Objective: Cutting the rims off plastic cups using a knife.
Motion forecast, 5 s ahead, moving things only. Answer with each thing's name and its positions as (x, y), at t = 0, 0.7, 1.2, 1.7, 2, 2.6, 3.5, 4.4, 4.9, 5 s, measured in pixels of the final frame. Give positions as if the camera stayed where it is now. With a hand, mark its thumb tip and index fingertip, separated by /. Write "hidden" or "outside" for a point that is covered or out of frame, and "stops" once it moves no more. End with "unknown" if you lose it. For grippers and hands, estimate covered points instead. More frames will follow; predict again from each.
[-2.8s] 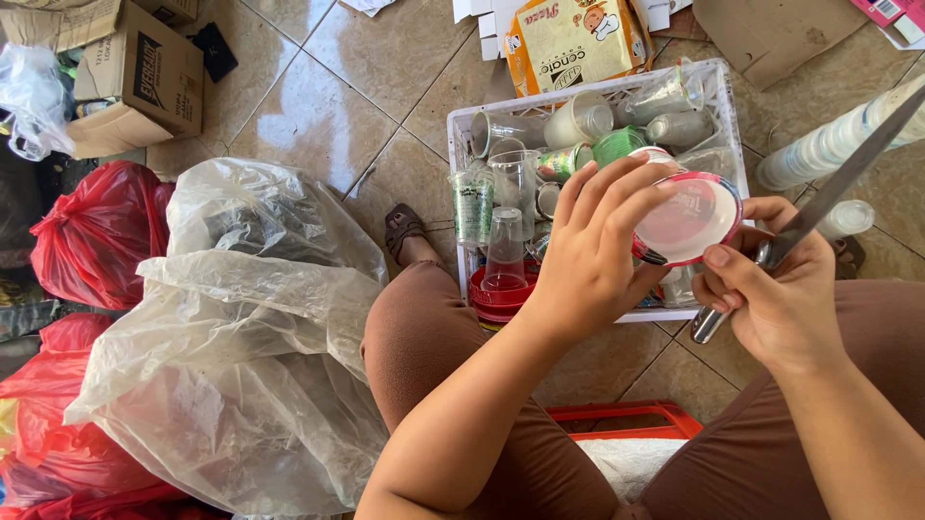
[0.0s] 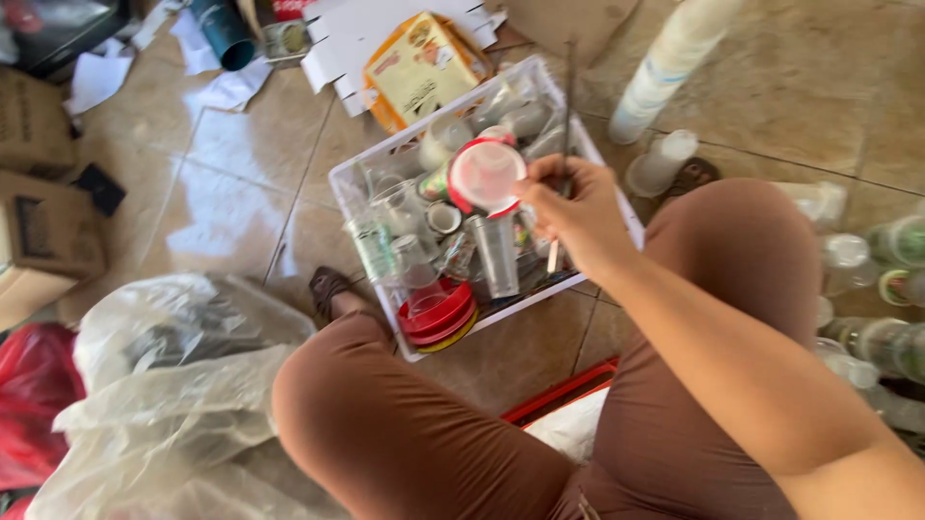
red-rimmed plastic cup: (487, 176) (465, 179) (466, 181) (491, 204) (478, 243) (442, 267) (469, 282) (455, 278) (462, 277) (466, 278)
steel kitchen knife: (564, 162) (531, 140) (542, 154) (562, 175) (543, 201) (557, 263) (536, 295) (546, 294) (556, 290) (557, 291)
right hand: (512, 189)/(526, 186) (495, 192)/(510, 188) (499, 195)/(506, 192) (526, 215)/(533, 209) (518, 243)/(518, 235) (569, 277)/(552, 273) (549, 312)/(528, 285) (558, 311)/(551, 290) (565, 303)/(561, 284) (568, 302)/(563, 284)

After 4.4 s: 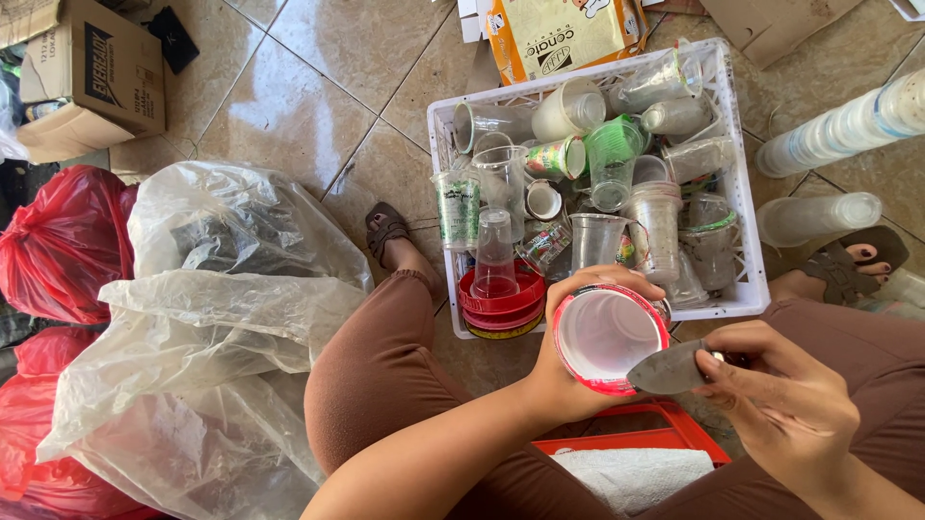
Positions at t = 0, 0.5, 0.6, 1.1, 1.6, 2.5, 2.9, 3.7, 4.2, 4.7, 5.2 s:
red-rimmed plastic cup: (610, 338) (623, 343) (626, 345) (625, 346) (648, 346) (669, 340) (672, 341) (666, 337) (670, 325) (620, 269) (598, 267)
steel kitchen knife: (691, 367) (706, 367) (706, 368) (701, 364) (745, 315) (792, 277) (811, 272) (821, 273) (778, 267) (717, 314) (706, 321)
left hand: (657, 381)/(605, 286) (667, 386)/(624, 289) (669, 385)/(627, 290) (667, 389)/(626, 288) (670, 387)/(654, 290) (671, 360)/(681, 294) (671, 359)/(683, 294) (671, 365)/(700, 290) (677, 354)/(691, 272) (615, 296)/(626, 221) (591, 286)/(605, 228)
right hand: (700, 391)/(700, 366) (713, 386)/(716, 363) (717, 387)/(719, 364) (712, 385)/(714, 360) (741, 365)/(744, 324) (743, 364)/(779, 288) (760, 349)/(792, 289) (770, 311)/(795, 273) (767, 303)/(761, 279) (742, 346)/(727, 309) (738, 347)/(720, 305)

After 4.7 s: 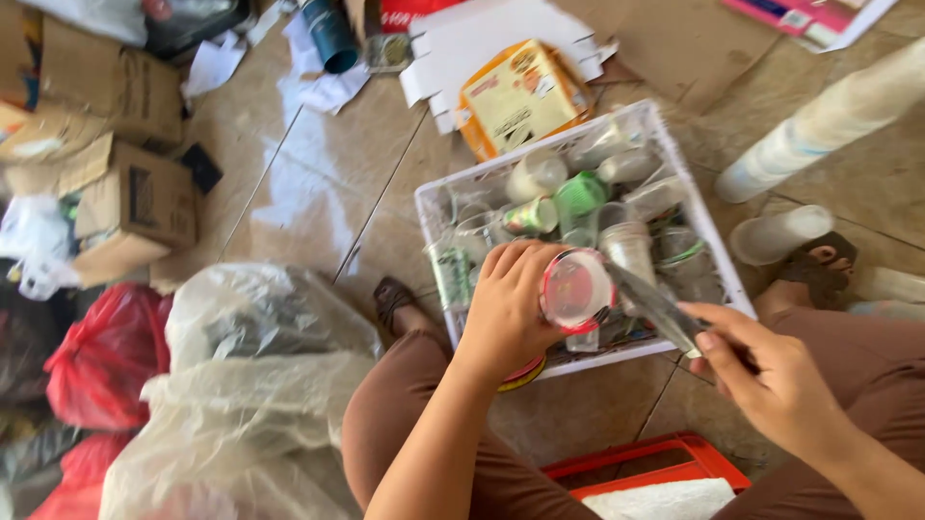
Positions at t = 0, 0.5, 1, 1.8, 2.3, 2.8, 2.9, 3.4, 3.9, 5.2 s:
red-rimmed plastic cup: (575, 290) (555, 291) (552, 286) (568, 293) (560, 285) (568, 284) (568, 281) (560, 270) (546, 261) (608, 290)
steel kitchen knife: (679, 324) (670, 331) (669, 336) (665, 330) (665, 330) (662, 345) (664, 337) (663, 337) (666, 344) (677, 341)
left hand: (578, 316)/(569, 248) (555, 309)/(552, 256) (548, 305)/(550, 253) (563, 312)/(572, 258) (561, 312)/(558, 249) (579, 308)/(563, 247) (583, 308)/(563, 244) (572, 299)/(547, 237) (557, 285)/(531, 230) (610, 310)/(604, 250)
right hand: (706, 351)/(688, 318) (703, 352)/(679, 314) (706, 363)/(678, 320) (708, 356)/(678, 324) (701, 357)/(675, 318) (686, 363)/(657, 323) (687, 361)/(661, 317) (687, 360)/(659, 316) (690, 360)/(660, 320) (693, 349)/(665, 309)

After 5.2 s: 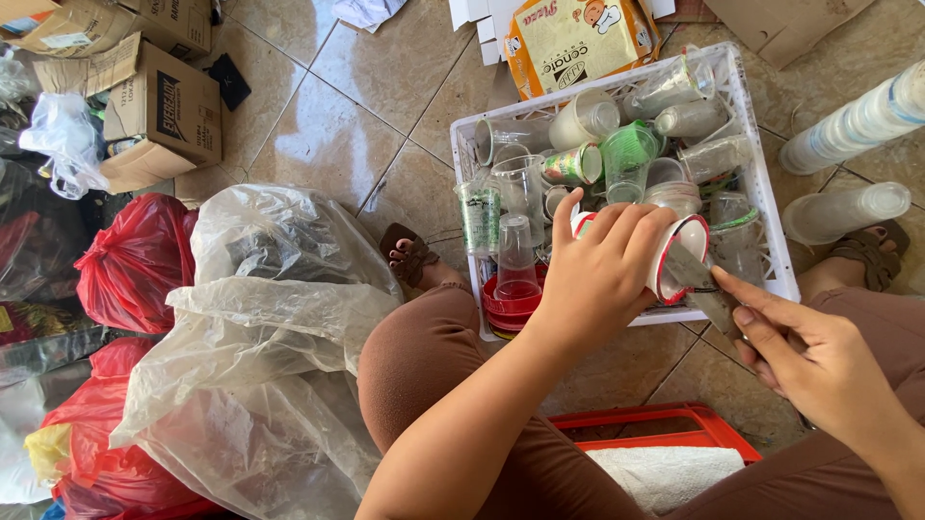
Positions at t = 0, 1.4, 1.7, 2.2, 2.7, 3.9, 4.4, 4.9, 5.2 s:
red-rimmed plastic cup: (662, 253) (611, 209) (632, 221) (661, 244) (650, 234) (602, 199) (612, 207) (614, 202) (624, 209)
steel kitchen knife: (726, 315) (719, 306) (720, 303) (724, 308) (721, 306) (742, 288) (736, 292) (726, 294) (724, 291)
left hand: (660, 274)/(666, 207) (617, 235)/(599, 170) (627, 242)/(624, 180) (667, 275)/(660, 203) (647, 265)/(651, 195) (612, 228)/(592, 159) (620, 234)/(605, 168) (629, 224)/(605, 161) (623, 222)/(615, 158)
right hand: (742, 325)/(716, 280) (742, 330)/(716, 286) (743, 327)/(718, 281) (745, 325)/(717, 282) (746, 327)/(718, 282) (770, 316)/(750, 268) (767, 317)/(745, 272) (756, 313)/(738, 268) (759, 311)/(738, 270)

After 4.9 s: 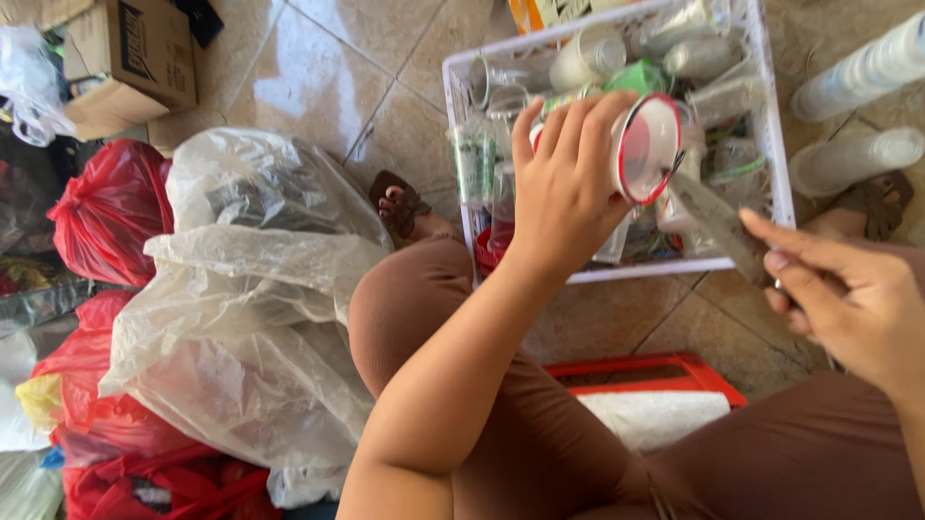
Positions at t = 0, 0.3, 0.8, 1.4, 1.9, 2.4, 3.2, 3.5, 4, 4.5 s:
red-rimmed plastic cup: (633, 147) (644, 156) (659, 174) (655, 169) (652, 176) (657, 187) (665, 194) (665, 190) (644, 162) (636, 150)
steel kitchen knife: (743, 248) (742, 245) (734, 257) (722, 263) (718, 261) (716, 261) (716, 266) (716, 266) (704, 258) (703, 258)
left hand: (647, 174)/(627, 100) (640, 172)/(640, 95) (655, 181)/(665, 114) (678, 171)/(654, 113) (664, 166)/(657, 124) (681, 181)/(670, 145) (680, 185)/(674, 162) (672, 182)/(667, 159) (663, 170)/(622, 126) (659, 157)/(605, 117)
right hand: (774, 268)/(757, 222) (778, 266)/(758, 222) (767, 275)/(746, 230) (757, 288)/(725, 236) (739, 283)/(720, 237) (729, 285)/(721, 236) (728, 281)/(720, 237) (728, 285)/(720, 238) (726, 293)/(715, 242) (725, 295)/(715, 245)

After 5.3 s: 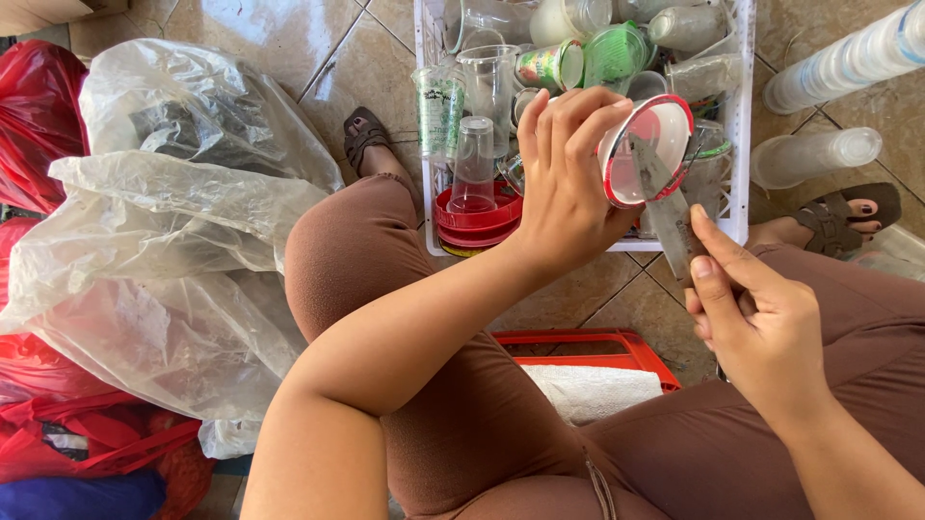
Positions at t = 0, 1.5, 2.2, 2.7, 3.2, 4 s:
red-rimmed plastic cup: (637, 147) (666, 175) (692, 219) (662, 166) (665, 180) (630, 149)
steel kitchen knife: (678, 243) (754, 231) (761, 229) (776, 229) (787, 232) (713, 237)
left hand: (657, 177)/(620, 104) (675, 192)/(647, 114) (678, 210)/(701, 159) (652, 195)/(653, 108) (661, 202)/(659, 115) (646, 167)/(630, 95)
right hand: (693, 272)/(690, 218) (722, 274)/(756, 194) (706, 287)/(778, 184) (716, 284)/(789, 187) (761, 252)/(800, 183) (710, 277)/(721, 211)

